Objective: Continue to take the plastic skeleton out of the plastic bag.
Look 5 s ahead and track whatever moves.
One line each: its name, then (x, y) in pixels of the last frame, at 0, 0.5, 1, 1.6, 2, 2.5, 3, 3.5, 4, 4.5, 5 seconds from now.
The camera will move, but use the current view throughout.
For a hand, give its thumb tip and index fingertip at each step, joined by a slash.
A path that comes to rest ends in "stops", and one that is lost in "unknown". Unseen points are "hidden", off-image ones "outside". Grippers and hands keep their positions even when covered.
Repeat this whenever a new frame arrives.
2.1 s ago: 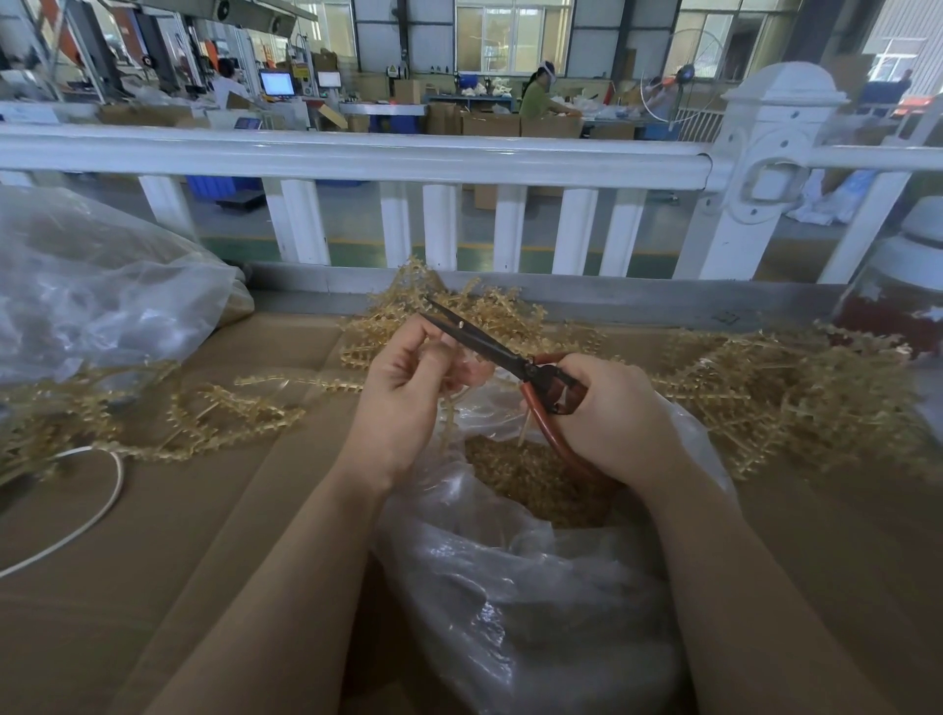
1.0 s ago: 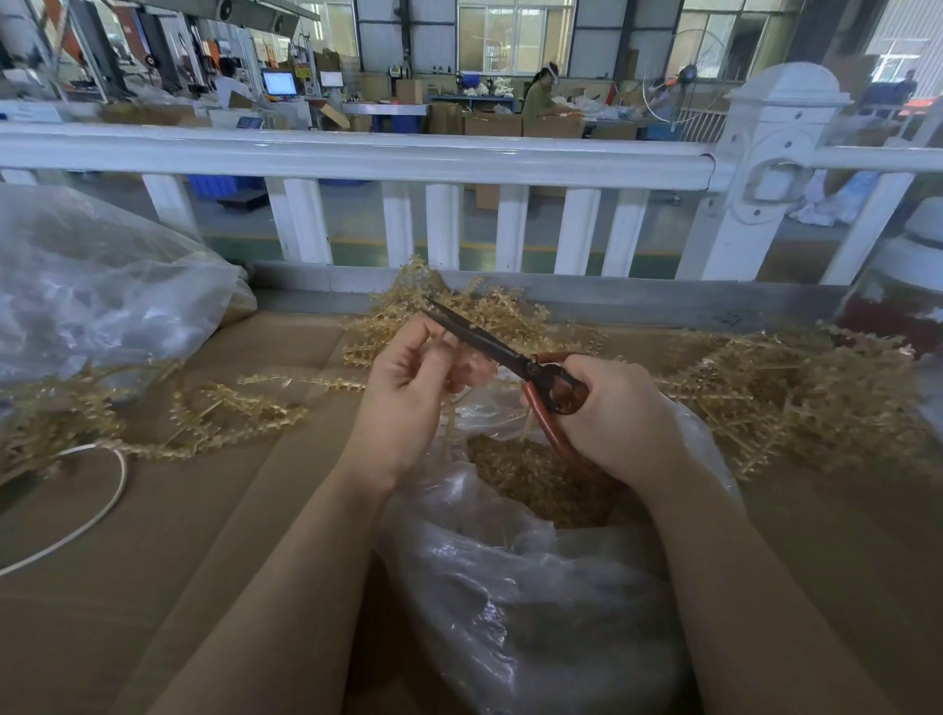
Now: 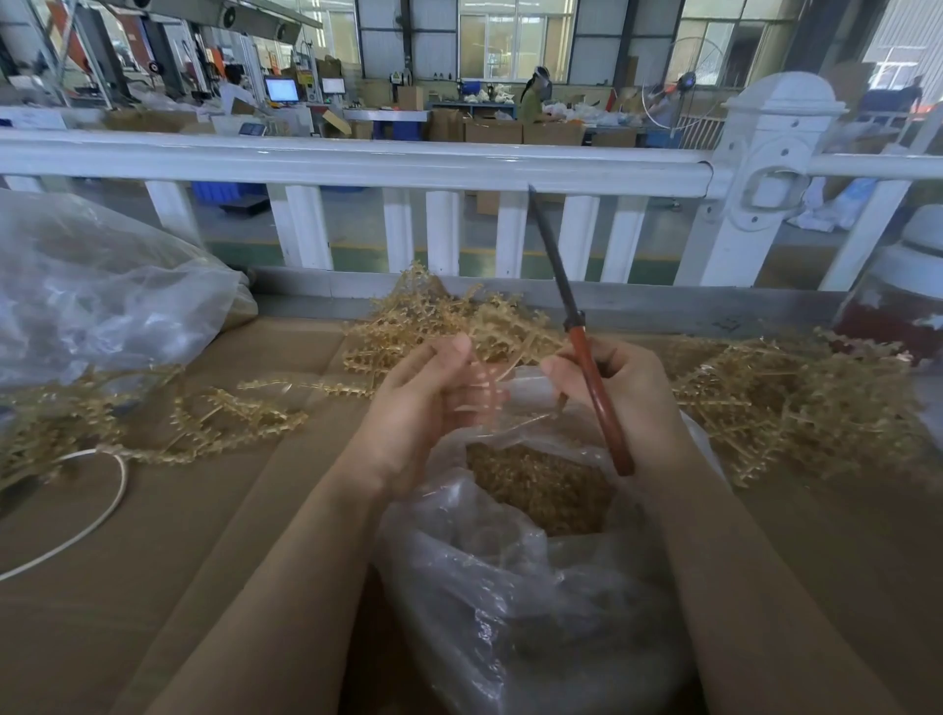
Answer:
red-handled scissors: (575, 326) (587, 319) (587, 320) (571, 337) (589, 331) (604, 320) (548, 355) (545, 365) (539, 372) (543, 365) (584, 318)
gold plastic branch skeleton: (510, 374) (517, 385) (518, 378) (511, 384) (510, 361) (478, 352) (263, 362) hidden hidden hidden hidden
gold plastic branch skeleton: (352, 389) (352, 389) (352, 389) (352, 389) (352, 389) (352, 389) (352, 389) (352, 389) (376, 372) (385, 311) (476, 330)
left hand: (476, 340)/(483, 359) (512, 407)/(525, 401) (448, 325)/(504, 374) (439, 321)/(497, 364) (474, 364)/(487, 361) (445, 343)/(456, 342) (237, 358)/(246, 359) (270, 373)/(260, 342) (385, 399)/(389, 396) (374, 321)/(382, 343) (450, 314)/(468, 342)
right hand: (537, 362)/(544, 372) (546, 351)/(552, 361) (536, 362)/(546, 364) (524, 384)/(532, 383) (547, 367)/(548, 378) (567, 360)/(548, 363) (531, 373)/(555, 396) (531, 379)/(546, 383) (529, 379)/(541, 379) (534, 375)/(552, 398) (546, 343)/(540, 359)

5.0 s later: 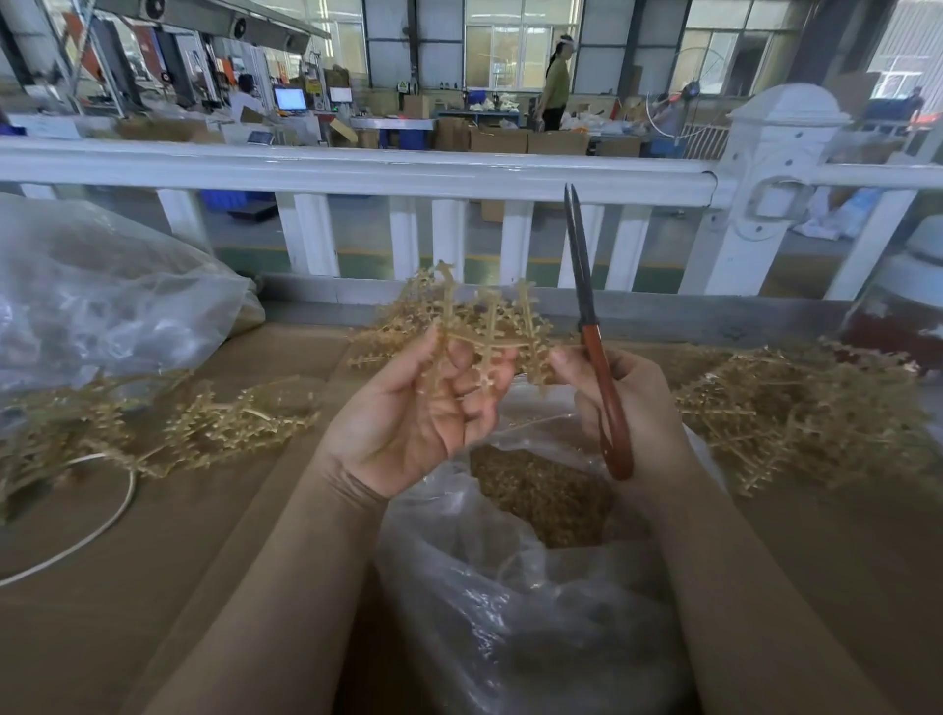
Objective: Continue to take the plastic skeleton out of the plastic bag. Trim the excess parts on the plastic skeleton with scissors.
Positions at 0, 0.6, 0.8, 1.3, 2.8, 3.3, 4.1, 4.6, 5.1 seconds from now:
red-handled scissors: (589, 327) (584, 331) (601, 320) (582, 332) (576, 329) (559, 337) (550, 361) (535, 390) (536, 386)
gold plastic branch skeleton: (483, 339) (501, 366) (489, 373) (505, 376) (495, 375) (500, 380) (470, 395) (453, 392) (452, 394)
left hand: (457, 322)/(474, 350) (521, 394)/(509, 381) (495, 386)/(510, 366) (497, 387)/(488, 311) (527, 382)/(491, 352) (549, 428)/(548, 427) (489, 363)/(490, 375) (461, 367)/(471, 374) (475, 374)/(476, 374)
right hand: (551, 352)/(545, 368) (538, 372)/(545, 374) (553, 342)/(553, 352) (540, 371)/(541, 384) (528, 367)/(541, 373) (515, 382)/(525, 384) (512, 397)/(538, 381) (505, 432)/(536, 398) (503, 430)/(540, 398)

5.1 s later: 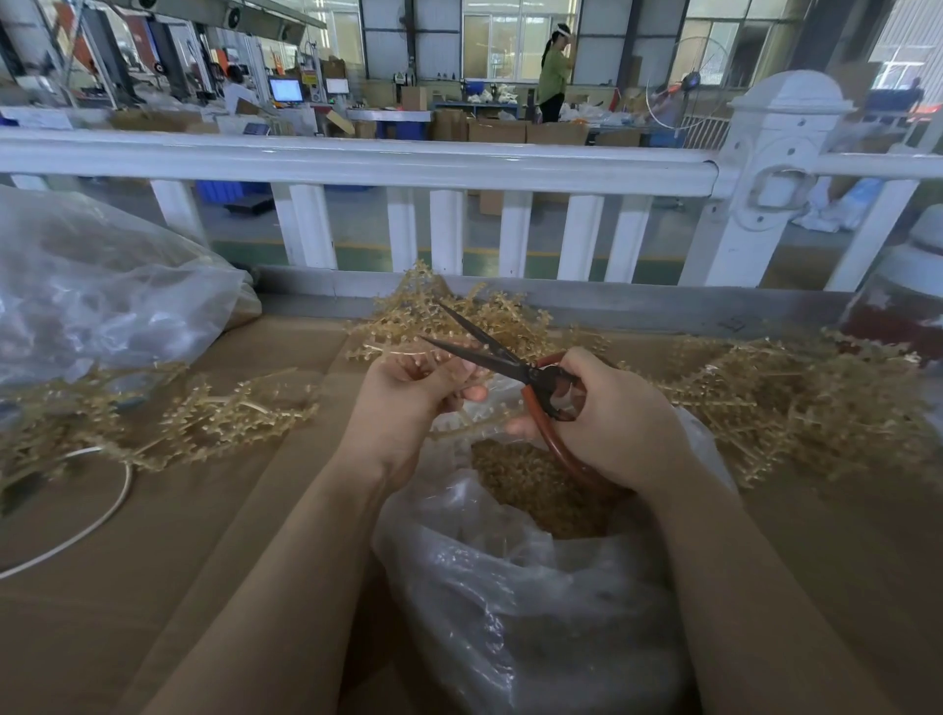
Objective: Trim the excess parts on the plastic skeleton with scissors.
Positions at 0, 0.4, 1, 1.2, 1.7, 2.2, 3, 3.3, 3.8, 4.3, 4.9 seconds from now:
left hand: (473, 365)/(474, 365) (469, 360)/(477, 366) (465, 362)/(477, 385) (463, 361)/(473, 390) (466, 363)/(468, 391) (470, 379)/(475, 405) (467, 375)/(461, 360) (454, 360)/(457, 365) (462, 369)/(470, 366) (476, 382)/(481, 382) (463, 361)/(468, 361)
right hand: (502, 421)/(539, 390) (497, 420)/(524, 384) (494, 422)/(527, 395) (493, 424)/(523, 393) (500, 426)/(518, 379) (491, 432)/(514, 386) (506, 427)/(544, 401) (509, 429)/(543, 406) (506, 425)/(524, 382) (502, 428)/(527, 394) (502, 424)/(540, 403)

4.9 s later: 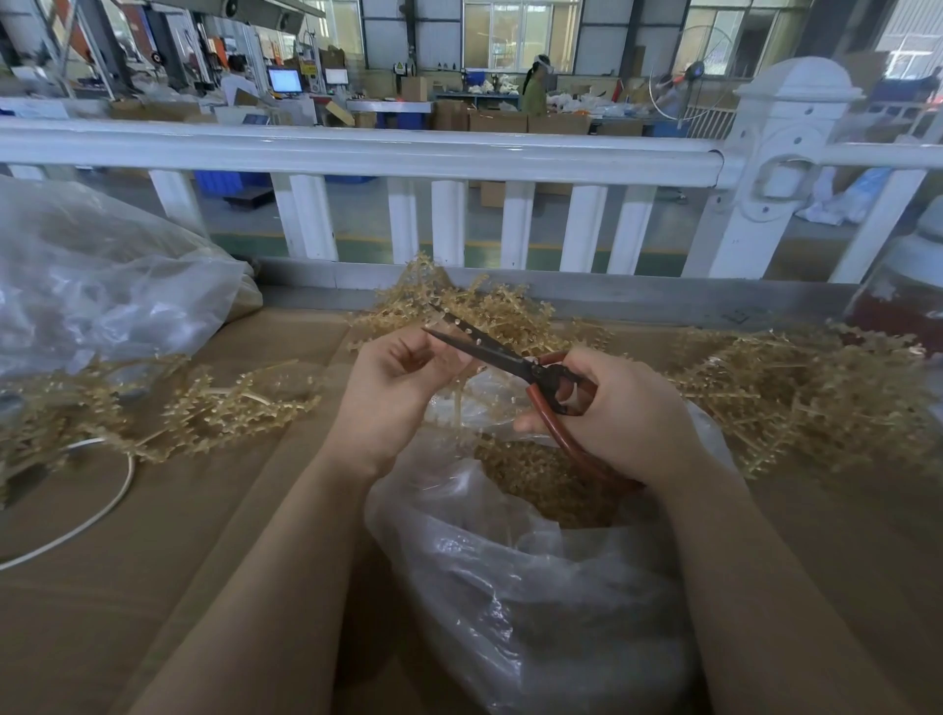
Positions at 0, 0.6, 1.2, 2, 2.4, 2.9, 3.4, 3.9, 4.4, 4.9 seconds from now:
red-handled scissors: (536, 373) (537, 372) (537, 372) (537, 371) (534, 371) (535, 370) (528, 363) (580, 322) (567, 324) (560, 336)
gold plastic branch skeleton: (458, 383) (465, 384) (470, 386) (473, 387) (474, 389) (473, 389) (491, 391) (514, 381) (504, 372) (461, 346)
left hand: (468, 353)/(473, 353) (479, 362)/(476, 370) (466, 361)/(471, 349) (475, 357)/(479, 356) (478, 361)/(482, 361) (474, 366)/(479, 366) (500, 366)/(494, 355) (525, 412)/(523, 390) (532, 411)/(521, 395) (495, 377)/(481, 361)
right hand: (507, 416)/(545, 395) (509, 417)/(525, 372) (512, 419)/(545, 394) (510, 415)/(527, 374) (503, 413)/(534, 375) (504, 416)/(526, 372) (511, 403)/(520, 393) (540, 359)/(551, 364) (532, 366)/(543, 367) (519, 372)/(538, 354)

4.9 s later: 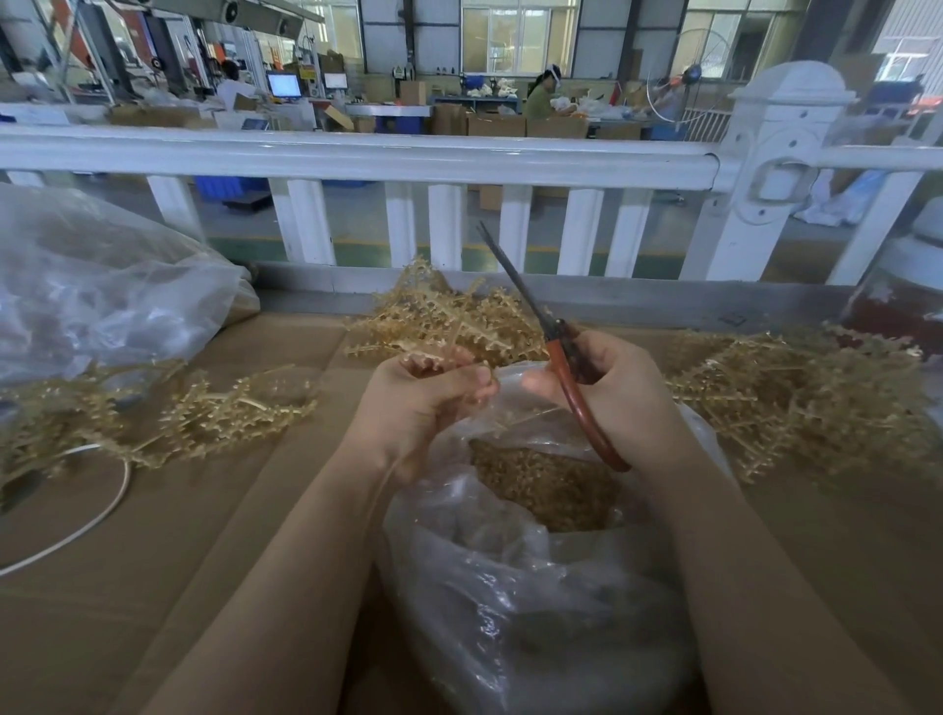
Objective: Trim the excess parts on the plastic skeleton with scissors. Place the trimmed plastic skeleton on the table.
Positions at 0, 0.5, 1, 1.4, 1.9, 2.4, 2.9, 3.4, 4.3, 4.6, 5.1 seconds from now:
red-handled scissors: (556, 339) (532, 381) (531, 378) (532, 378) (534, 380) (535, 383) (534, 382) (536, 382) (539, 379) stops
gold plastic branch skeleton: (457, 349) (430, 339) (428, 337) (427, 338) (427, 338) (428, 335) (438, 339) (443, 341) (455, 373) (465, 375) (474, 375)
left hand: (491, 381)/(476, 364) (454, 368)/(449, 347) (466, 364)/(456, 339) (464, 360)/(453, 337) (466, 359)/(455, 340) (457, 366)/(449, 346) (474, 373)/(455, 351) (455, 359)/(464, 354) (467, 373)/(466, 368) (473, 368)/(469, 366) (476, 362)/(471, 363)
right hand: (514, 376)/(533, 357) (503, 417)/(541, 391) (504, 414)/(551, 393) (509, 420)/(560, 403) (508, 423)/(557, 407) (508, 421)/(558, 402) (510, 419)/(559, 402) (513, 422)/(564, 407) (508, 417)/(552, 392) (511, 419)/(555, 392) (510, 411)/(558, 399)

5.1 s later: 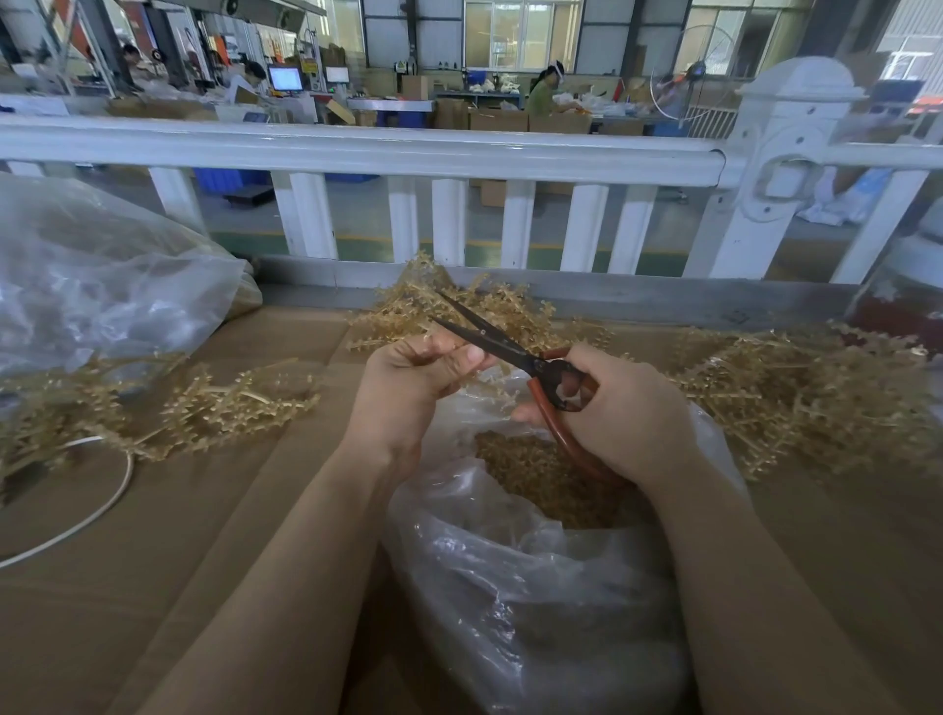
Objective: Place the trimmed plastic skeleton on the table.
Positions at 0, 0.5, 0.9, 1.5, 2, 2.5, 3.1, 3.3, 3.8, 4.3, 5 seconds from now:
red-handled scissors: (541, 369) (538, 366) (544, 369) (546, 368) (542, 367) (541, 366) (540, 366) (542, 365) (542, 364) (543, 366) (575, 324)
gold plastic branch skeleton: (479, 370) (477, 368) (479, 372) (478, 374) (478, 374) (478, 376) (480, 380) (481, 380) (483, 379) (485, 377) (514, 368)
left hand: (481, 357)/(476, 358) (477, 351)/(472, 350) (481, 354)/(473, 350) (470, 344)/(483, 344) (479, 347)/(485, 357) (474, 349)/(477, 353) (458, 338)/(473, 351) (463, 339)/(478, 343) (469, 335)/(484, 348) (462, 333)/(476, 349) (517, 355)/(492, 344)
right hand: (514, 406)/(562, 395) (515, 401)/(551, 387) (516, 406)/(566, 403) (515, 397)/(552, 369) (515, 386)/(543, 370) (513, 393)/(539, 364) (514, 400)/(536, 375) (512, 402)/(538, 371) (514, 405)/(540, 385) (510, 405)/(539, 387) (527, 376)/(550, 373)

